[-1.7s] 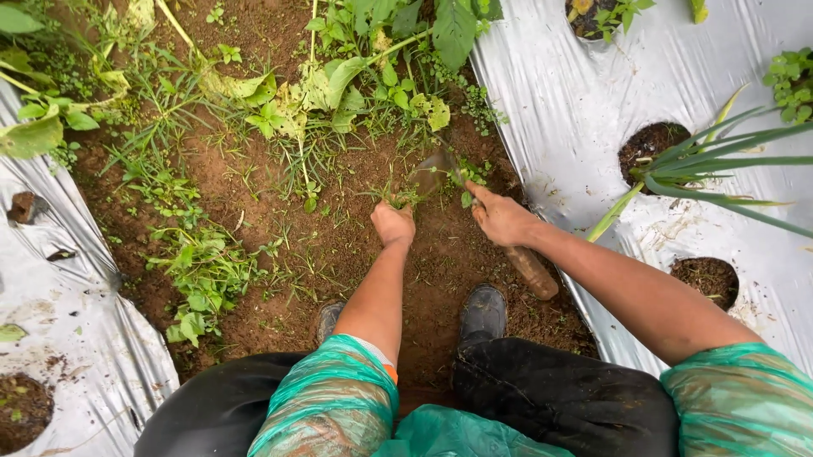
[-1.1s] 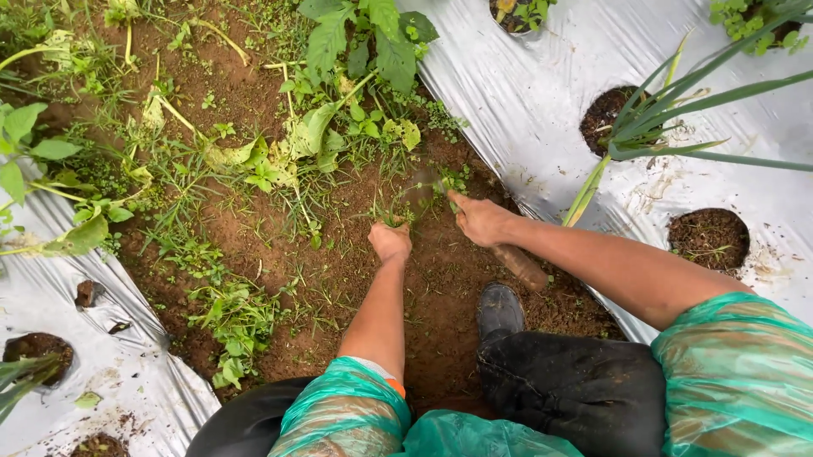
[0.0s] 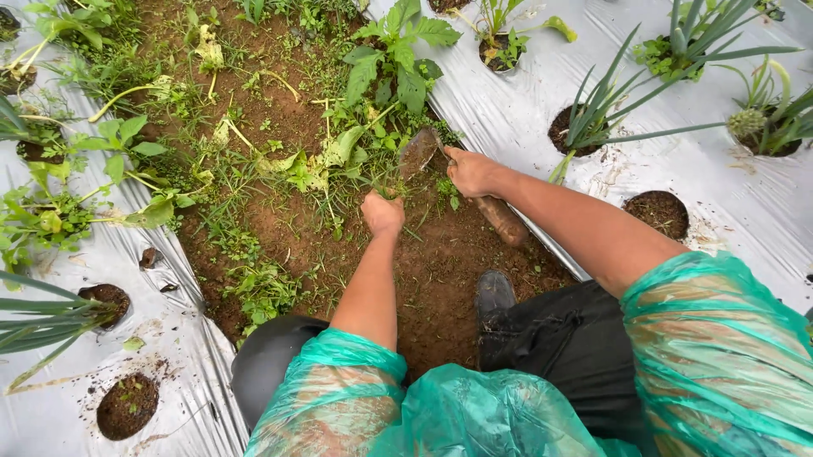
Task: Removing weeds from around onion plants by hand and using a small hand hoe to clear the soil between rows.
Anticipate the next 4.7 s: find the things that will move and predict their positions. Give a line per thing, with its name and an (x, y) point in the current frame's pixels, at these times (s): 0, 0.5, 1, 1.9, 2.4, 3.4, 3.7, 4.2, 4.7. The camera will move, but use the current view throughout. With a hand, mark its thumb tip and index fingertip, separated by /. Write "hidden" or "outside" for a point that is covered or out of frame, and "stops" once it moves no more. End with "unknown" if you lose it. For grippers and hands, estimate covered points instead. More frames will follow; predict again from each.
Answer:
small hand hoe with wooden handle: (457, 169) (464, 176) (461, 160) (461, 145) (461, 149) (454, 136) (467, 161) stops
small tuft of grassy weeds: (387, 189) (406, 199) (421, 198) (435, 186) (440, 189) (443, 195) stops
left hand: (404, 203)/(392, 199) (421, 214)/(410, 215) (428, 207)/(414, 206) (451, 170)/(437, 201) (451, 194)/(436, 197) (458, 199)/(444, 202) (459, 202)/(444, 205) (446, 191)/(439, 199) (458, 202)/(444, 204)
right hand: (450, 173)/(445, 153) (456, 181)/(454, 159) (460, 165)/(455, 150) (460, 153)/(455, 137) (463, 160)/(455, 142) (458, 151)/(449, 130) (465, 170)/(458, 153) (470, 169)/(459, 154) (472, 169)/(463, 156)

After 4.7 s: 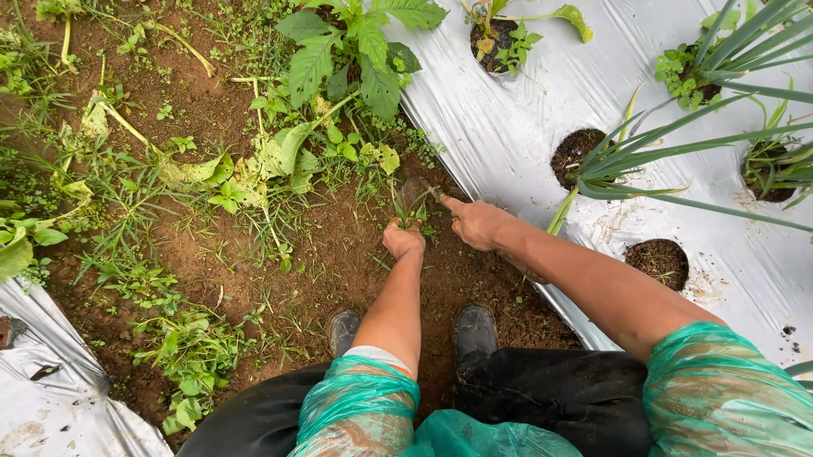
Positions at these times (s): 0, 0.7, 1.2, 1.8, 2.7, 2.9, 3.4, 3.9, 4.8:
small hand hoe with wooden handle: (455, 209) (458, 221) (455, 228) (446, 238) (442, 246) (426, 255) (367, 282) (333, 319) (195, 434)
small tuft of grassy weeds: (409, 213) (404, 219) (389, 233) (386, 232) (374, 236) (353, 241) (296, 248) (255, 270) (164, 376)
left hand: (423, 218)/(406, 219) (417, 225)/(402, 224) (392, 239)/(381, 241) (391, 241)/(381, 242) (379, 246)/(369, 247) (357, 249)/(348, 250) (308, 255)/(297, 259) (274, 279)/(263, 283) (191, 376)/(179, 387)
right hand: (456, 224)/(442, 199) (464, 233)/(446, 211) (453, 239)/(441, 219) (443, 242)/(430, 223) (442, 253)/(428, 233) (422, 265)/(408, 240) (361, 290)/(343, 260) (322, 331)/(303, 298) (178, 454)/(154, 423)

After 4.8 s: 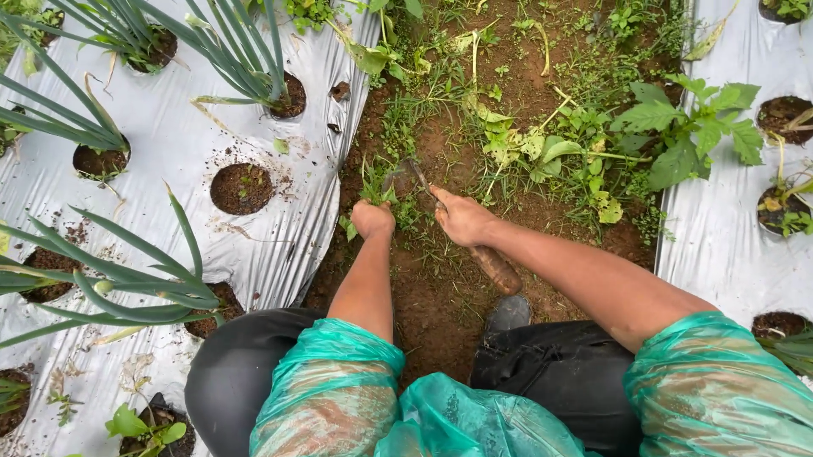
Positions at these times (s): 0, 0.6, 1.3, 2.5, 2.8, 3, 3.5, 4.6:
small hand hoe with wooden handle: (450, 218) (421, 164) (428, 167) (430, 182) (427, 205) (427, 199) (438, 218) (495, 199)
bundle of leafy green weeds: (385, 203) (381, 194) (385, 196) (385, 188) (383, 184) (385, 184) (400, 189) (458, 162)
left hand: (388, 205)/(371, 205) (380, 203)/(356, 205) (373, 203)/(378, 210) (383, 199)/(372, 209) (385, 199)/(374, 208) (387, 203)/(372, 208) (412, 209)/(403, 213) (455, 181)/(446, 184)
right hand: (442, 217)/(431, 193) (419, 174)/(415, 151) (424, 174)/(421, 151) (422, 186)/(424, 167) (420, 206)/(415, 185) (420, 200)/(415, 179) (432, 207)/(427, 196) (491, 184)/(486, 177)

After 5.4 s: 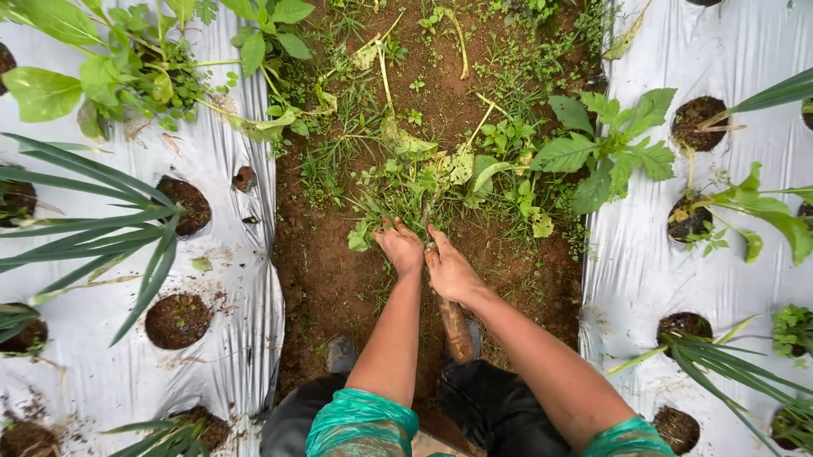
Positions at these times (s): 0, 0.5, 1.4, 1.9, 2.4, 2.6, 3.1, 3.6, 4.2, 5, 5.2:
small hand hoe with wooden handle: (437, 267) (500, 342) hidden hidden hidden hidden hidden hidden hidden hidden hidden
bundle of leafy green weeds: (400, 199) (408, 201) (669, 237) outside hidden hidden hidden hidden hidden hidden hidden
left hand: (398, 222)/(390, 222) (408, 239)/(392, 234) (525, 248)/(478, 239) outside outside outside outside outside outside unknown
right hand: (434, 258)/(432, 233) (500, 338)/(479, 282) unknown

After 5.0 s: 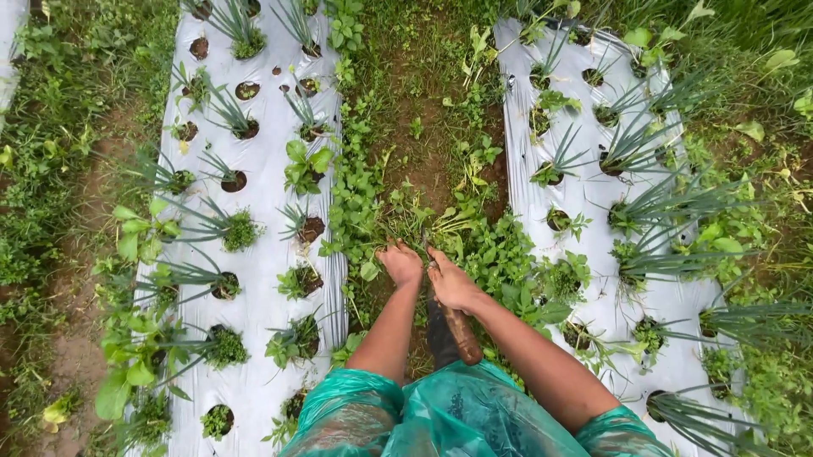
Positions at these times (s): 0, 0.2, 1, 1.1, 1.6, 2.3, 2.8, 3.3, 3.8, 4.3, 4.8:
small hand hoe with wooden handle: (440, 282) (452, 227) (445, 99) (438, 81) (410, 4) outside outside outside outside outside outside
bundle of leafy green weeds: (400, 222) (408, 179) (405, 74) (401, 57) outside outside outside outside outside outside outside
left hand: (400, 244)/(394, 243) (408, 207)/(400, 207) (406, 107)/(397, 108) (403, 93)/(395, 96) (387, 33)/(383, 41) outside outside outside outside outside outside
right hand: (440, 276)/(431, 255) (449, 220)/(441, 203) (443, 89)/(436, 81) (437, 70)/(431, 64) outside outside outside outside outside outside outside

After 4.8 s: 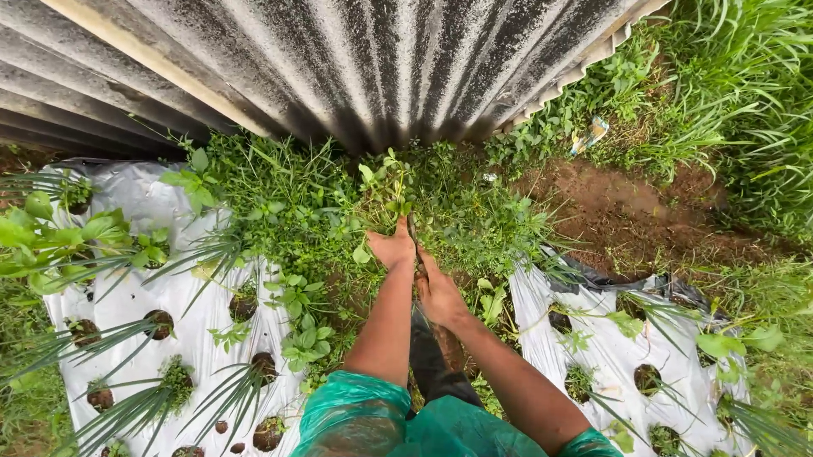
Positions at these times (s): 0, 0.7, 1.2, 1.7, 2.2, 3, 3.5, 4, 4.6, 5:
small hand hoe with wooden handle: (424, 279) (436, 261) (434, 249) (436, 243) (433, 246) (439, 245) (438, 252) (453, 245) (450, 263) (405, 321)
bundle of leafy green weeds: (384, 199) (389, 188) (393, 183) (390, 177) (387, 184) (392, 182) (390, 191) (383, 194) (363, 213) (363, 213)
left hand: (404, 214)/(368, 231) (411, 205)/(374, 214) (414, 201)/(380, 205) (411, 189)/(374, 198) (405, 208)/(369, 208) (420, 191)/(380, 195) (412, 213)/(376, 210) (399, 206)/(366, 210) (382, 243)/(382, 245) (363, 341)/(364, 335)
right hand: (422, 284)/(418, 251) (429, 271)/(428, 235) (432, 259)/(434, 224) (432, 255)/(432, 222) (429, 257)/(431, 224) (435, 256)/(436, 225) (434, 265)/(436, 232) (451, 259)/(457, 225) (444, 274)/(447, 239) (404, 333)/(401, 296)

